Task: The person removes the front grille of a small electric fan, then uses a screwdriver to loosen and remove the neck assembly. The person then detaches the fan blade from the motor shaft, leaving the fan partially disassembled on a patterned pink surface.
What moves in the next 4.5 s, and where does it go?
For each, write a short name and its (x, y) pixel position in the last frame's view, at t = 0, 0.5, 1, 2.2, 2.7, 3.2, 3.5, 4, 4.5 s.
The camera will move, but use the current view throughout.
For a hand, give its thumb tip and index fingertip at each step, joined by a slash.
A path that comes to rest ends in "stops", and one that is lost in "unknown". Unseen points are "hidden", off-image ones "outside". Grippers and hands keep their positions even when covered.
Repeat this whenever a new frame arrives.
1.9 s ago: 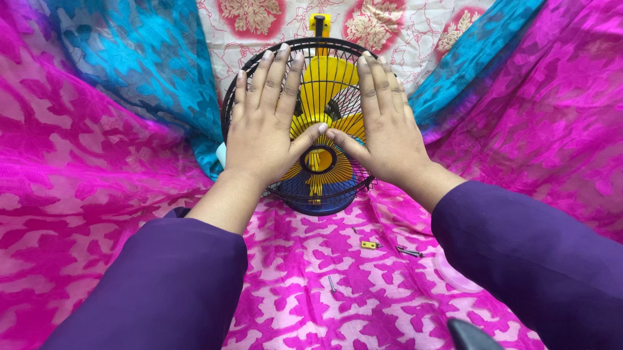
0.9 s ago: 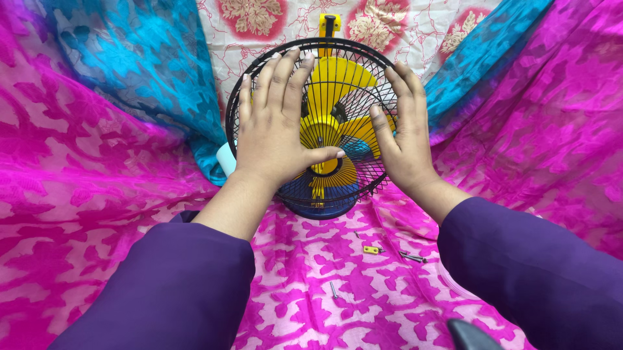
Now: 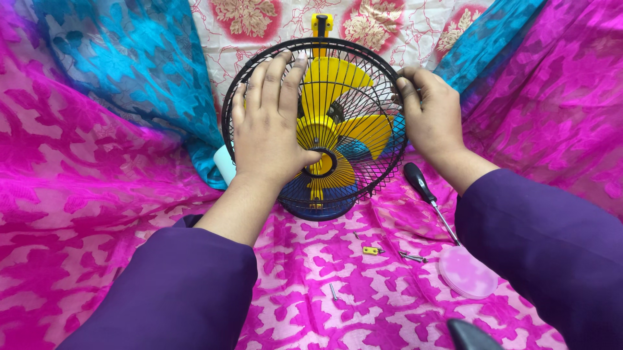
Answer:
left hand: (319, 157)/(300, 58) (318, 155)/(301, 57) (319, 157)/(305, 59) (236, 181)/(242, 174) (241, 187)/(245, 174) (233, 189)/(239, 187) (248, 210)/(256, 210) (244, 193)/(257, 194) (284, 144)/(212, 118)
right hand: (402, 80)/(402, 76) (405, 77)/(409, 85) (406, 79)/(406, 80) (360, 156)/(398, 99) (360, 158)/(397, 99) stops

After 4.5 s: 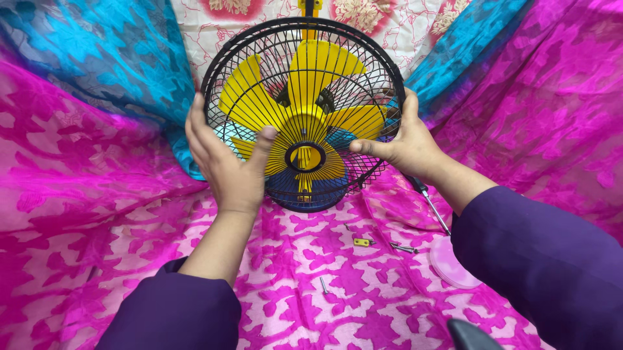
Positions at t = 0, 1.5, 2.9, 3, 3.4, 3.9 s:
black wire front fan grille: (303, 115) (308, 112) (313, 117) (313, 119) (315, 120) (313, 126)
left hand: (274, 129)/(195, 100) (341, 168)/(336, 63) (298, 134)/(203, 93) (298, 134)/(206, 95) (293, 137)/(207, 109) (273, 126)/(208, 103)
right hand: (354, 147)/(394, 83) (369, 179)/(360, 182) (356, 146)/(388, 138) (356, 147)/(380, 136) (354, 152)/(397, 141) (365, 172)/(393, 161)

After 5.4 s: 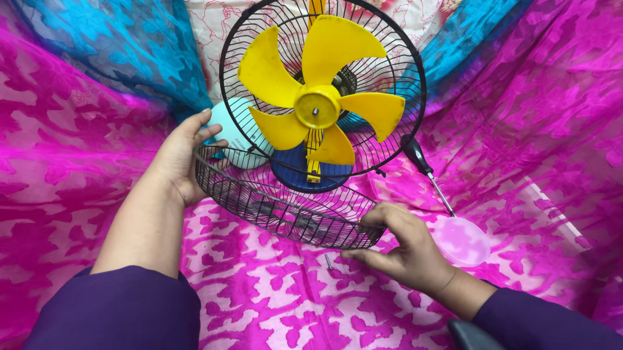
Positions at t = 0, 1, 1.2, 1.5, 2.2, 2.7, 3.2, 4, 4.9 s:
black wire front fan grille: (289, 202) (289, 229) (293, 233) (289, 238) (274, 245) (239, 246) (219, 244) (221, 250) (221, 250)
black-handled screwdriver: (427, 171) (427, 171) (427, 171) (427, 171) (427, 171) hidden hidden (441, 172) (364, 194)
left hand: (208, 109)/(226, 125) (216, 176)/(220, 164) (212, 189)/(221, 172) (214, 206)/(227, 187) (204, 193)/(221, 179) (170, 200)/(172, 185) (250, 185)/(221, 157) (315, 194)/(290, 158) (355, 213)/(360, 177)
right hand: (349, 259)/(365, 227) (391, 146)/(420, 107) (399, 134)/(413, 93) (390, 116)/(409, 88) (397, 108)/(404, 82) (397, 117)/(404, 97) (397, 148)/(399, 110) (456, 183)/(455, 169) (365, 186)/(353, 181)

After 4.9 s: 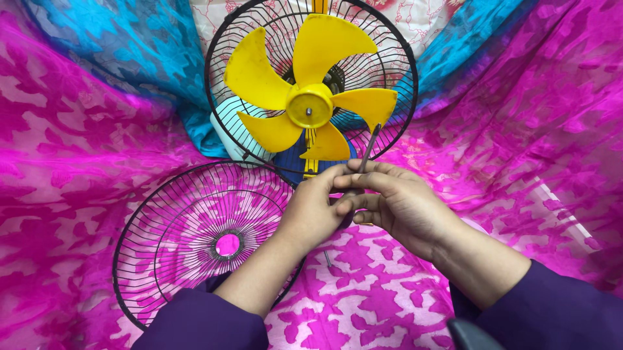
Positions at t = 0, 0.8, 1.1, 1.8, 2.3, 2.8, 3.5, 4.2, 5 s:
black-handled screwdriver: (356, 185) (355, 220) (353, 234) (322, 243) (334, 239) (347, 243) (350, 242) stops
left hand: (350, 204)/(355, 169) (342, 188)/(343, 201) (313, 192)/(314, 187) (313, 182)/(316, 187) (295, 159)/(308, 177) (294, 158)/(309, 178) (314, 164)/(322, 174) (316, 154)/(323, 176) (310, 154)/(320, 178)
right hand: (360, 177)/(348, 173) (358, 203)/(345, 212) (353, 218)/(341, 230) (325, 234)/(316, 232) (328, 228)/(328, 227) (352, 232)/(343, 229) (355, 231)/(346, 227) stops

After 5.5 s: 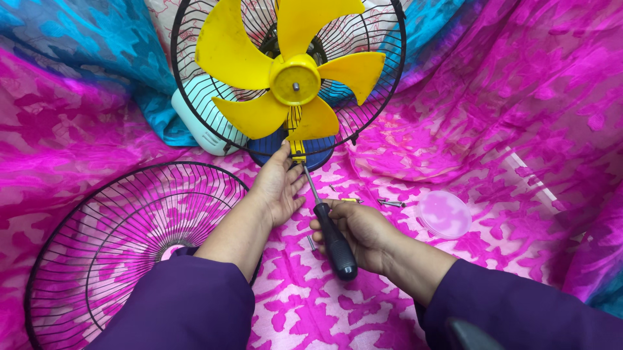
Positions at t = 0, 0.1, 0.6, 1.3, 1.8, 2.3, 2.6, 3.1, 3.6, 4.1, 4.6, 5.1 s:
black-handled screwdriver: (327, 223) (322, 224) (322, 220) (320, 219) (318, 219) (320, 219) (318, 221) (315, 223) (319, 228) (320, 226) (318, 223) (314, 223)
left hand: (285, 140)/(293, 157) (288, 149)/(298, 163) (316, 185)/(318, 185) (315, 185)/(324, 188) (310, 184)/(324, 187) (309, 185)/(328, 191) (308, 190)/(323, 199) (307, 189)/(324, 199) (310, 191)/(331, 195) (312, 188)/(330, 193) (311, 184)/(326, 193) (307, 190)/(325, 192)
right hand: (331, 213)/(318, 206) (325, 217)/(317, 214) (320, 201)/(307, 214) (318, 206)/(307, 224) (312, 209)/(309, 225) (315, 205)/(311, 225) (324, 205)/(311, 222) (320, 205)/(312, 219) (315, 209)/(309, 220) (312, 207)/(309, 216) (312, 205)/(310, 212) (316, 211)/(309, 213)

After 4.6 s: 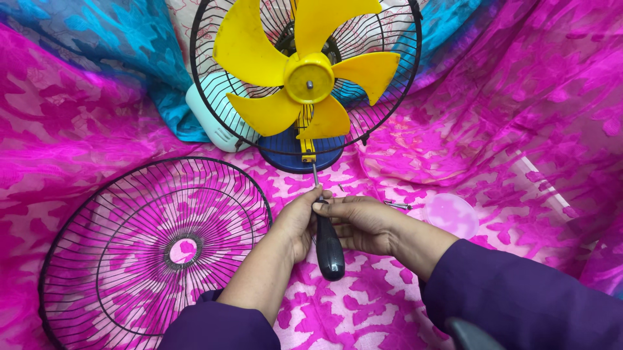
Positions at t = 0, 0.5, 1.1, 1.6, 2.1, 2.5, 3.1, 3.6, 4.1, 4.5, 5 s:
black-handled screwdriver: (324, 224) (320, 223) (337, 219) (340, 215) (336, 216) (334, 218) (327, 221) (337, 220) (343, 215) (350, 212) (356, 215)
left hand: (319, 184)/(333, 194) (314, 189)/(332, 192) (325, 189)/(327, 189) (326, 188)/(333, 188) (325, 187)/(336, 186) (321, 188)/(336, 187) (317, 188)/(333, 188) (319, 186)/(330, 195) (329, 173)/(344, 186) (298, 144)/(299, 152) (305, 156)/(307, 156)
right hand: (319, 205)/(317, 212) (323, 211)/(316, 213) (333, 199)/(324, 213) (328, 201)/(327, 207) (329, 196)/(324, 203) (335, 197)/(329, 202) (328, 201)/(320, 209) (339, 193)/(322, 206) (334, 193)/(327, 199) (334, 195)/(331, 195) (340, 198)/(335, 196)

